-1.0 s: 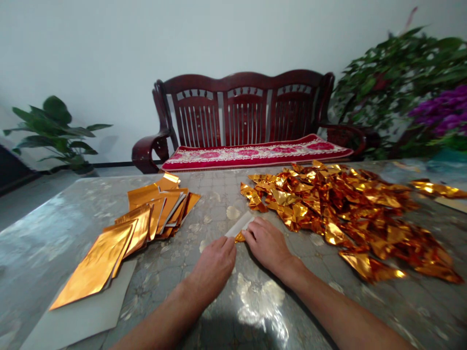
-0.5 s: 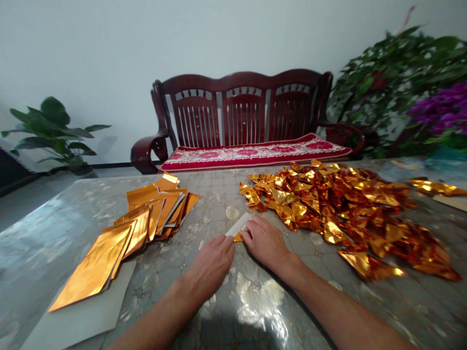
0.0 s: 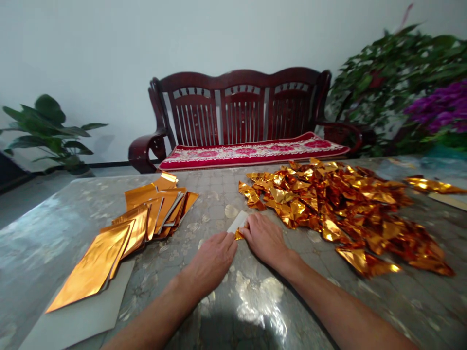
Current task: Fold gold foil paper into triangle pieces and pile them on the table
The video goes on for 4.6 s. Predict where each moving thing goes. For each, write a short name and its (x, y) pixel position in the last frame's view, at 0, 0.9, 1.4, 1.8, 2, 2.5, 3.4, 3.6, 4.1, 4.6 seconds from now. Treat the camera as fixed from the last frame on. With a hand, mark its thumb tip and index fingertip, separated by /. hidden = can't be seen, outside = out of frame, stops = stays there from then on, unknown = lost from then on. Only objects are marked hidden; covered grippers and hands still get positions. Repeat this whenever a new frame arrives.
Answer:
gold foil paper with white backing: (238, 227) (240, 226) (229, 231) (228, 229) (228, 228) (227, 226) stops
left hand: (229, 255)/(233, 254) (233, 246)/(234, 245) (223, 231)/(226, 225) (233, 247)/(231, 242) (231, 249)/(230, 248) (223, 252)/(229, 249) (222, 242)/(222, 248) (222, 245)/(224, 248) (223, 239)/(222, 243) (227, 241)/(226, 243)
right hand: (244, 228)/(249, 228) (256, 224)/(251, 226) (251, 232)/(236, 236) (244, 238)/(235, 239) (243, 238)/(235, 237) (236, 239)/(240, 242) (232, 238)/(234, 241) (232, 237)/(235, 240) (230, 237)/(234, 239) (239, 232)/(237, 235)

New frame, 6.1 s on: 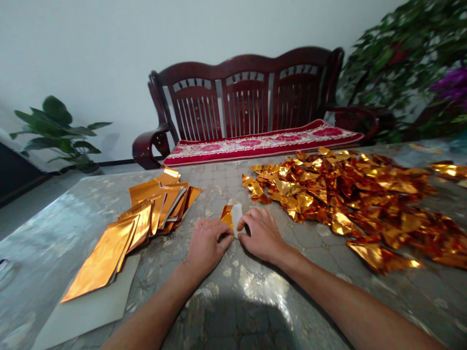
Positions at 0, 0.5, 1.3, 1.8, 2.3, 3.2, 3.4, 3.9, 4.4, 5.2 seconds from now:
left hand: (232, 235)/(232, 238) (233, 236)/(233, 238) (230, 234)/(230, 235) (232, 234)/(228, 234) (226, 230)/(230, 226) (226, 229)/(225, 227) (225, 229)/(223, 228) (225, 230)/(226, 231) stops
right hand: (243, 234)/(240, 229) (242, 234)/(240, 229) (241, 235)/(240, 228) (241, 234)/(239, 232) (241, 235)/(237, 233) (237, 236)/(231, 241) (242, 234)/(232, 237) (244, 232)/(237, 228) stops

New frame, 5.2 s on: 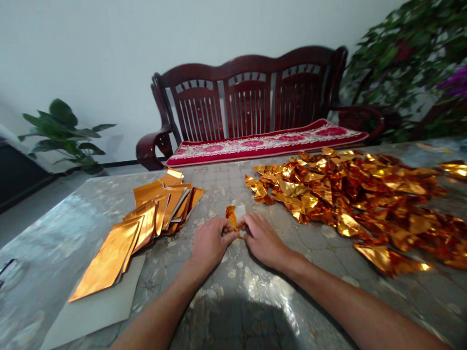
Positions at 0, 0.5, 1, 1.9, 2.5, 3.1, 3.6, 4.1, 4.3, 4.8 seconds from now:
left hand: (234, 232)/(231, 234) (235, 233)/(231, 233) (235, 228)/(229, 234) (228, 232)/(225, 237) (228, 235)/(231, 234) (231, 232)/(228, 236) (232, 230)/(225, 235) (233, 232)/(232, 236) (224, 226)/(217, 217) (229, 228)/(235, 225)
right hand: (251, 235)/(239, 229) (249, 236)/(239, 230) (244, 234)/(241, 239) (245, 235)/(244, 240) (242, 233)/(242, 236) stops

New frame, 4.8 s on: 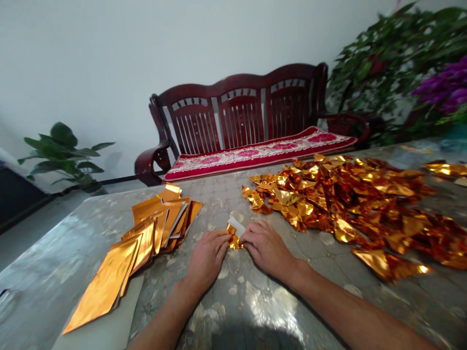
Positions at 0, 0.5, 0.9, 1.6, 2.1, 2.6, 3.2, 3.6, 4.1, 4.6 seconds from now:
left hand: (228, 242)/(234, 238) (235, 246)/(235, 248) (238, 246)/(237, 250) (241, 247)/(240, 253) (238, 245)/(238, 250) (241, 246)/(246, 244) (242, 247)/(247, 246) (243, 248)/(247, 249) stops
right hand: (245, 241)/(242, 245) (250, 239)/(247, 239) (252, 241)/(248, 239) (249, 238)/(251, 239) (251, 237)/(252, 238) (254, 228)/(253, 230) (256, 231)/(254, 232) (255, 231)/(253, 232) (260, 231)/(252, 231) (253, 233)/(254, 234)

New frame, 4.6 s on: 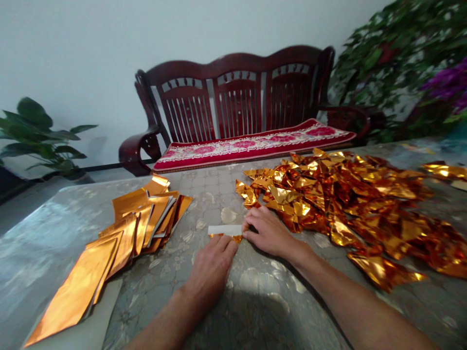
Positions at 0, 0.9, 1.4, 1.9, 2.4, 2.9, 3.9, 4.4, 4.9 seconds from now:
gold foil paper with white backing: (228, 233) (225, 235) (228, 239) (229, 241) (228, 243) (229, 244) (227, 245) stops
left hand: (233, 252)/(236, 253) (236, 265)/(242, 247) (224, 251)/(232, 247) (220, 239)/(221, 225) (217, 238)/(217, 240) (216, 245)/(218, 249) (227, 249)/(220, 243) (230, 252)/(228, 255) (226, 248)/(219, 245)
right hand: (245, 233)/(245, 234) (240, 234)/(241, 236) (241, 236)/(240, 236) (241, 236)/(233, 227) (241, 235)/(237, 238) (239, 237)/(239, 241) (237, 240)/(243, 239) (239, 239)/(239, 236) (238, 238)/(237, 237)

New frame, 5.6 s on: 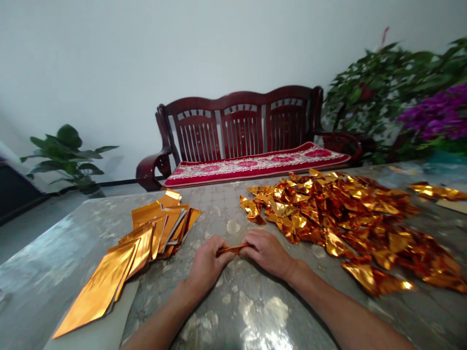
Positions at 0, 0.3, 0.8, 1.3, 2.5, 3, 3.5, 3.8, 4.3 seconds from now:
gold foil paper with white backing: (233, 250) (233, 246) (232, 246) (234, 254) (237, 257) (230, 242) (232, 239) (235, 242) (236, 238)
left hand: (231, 252)/(229, 256) (229, 247)/(229, 251) (229, 251)/(234, 254) (228, 238)/(230, 241) (231, 248)/(230, 251) (218, 238)/(216, 242) (221, 240)/(218, 244) (225, 242)/(219, 246) (227, 243)/(221, 246)
right hand: (243, 248)/(244, 250) (245, 242)/(243, 246) (233, 244)/(234, 250) (237, 246)/(236, 254) (238, 250)/(239, 259) (243, 241)/(242, 240) (248, 233)/(245, 236) (249, 235)/(245, 230) (254, 237)/(247, 231)

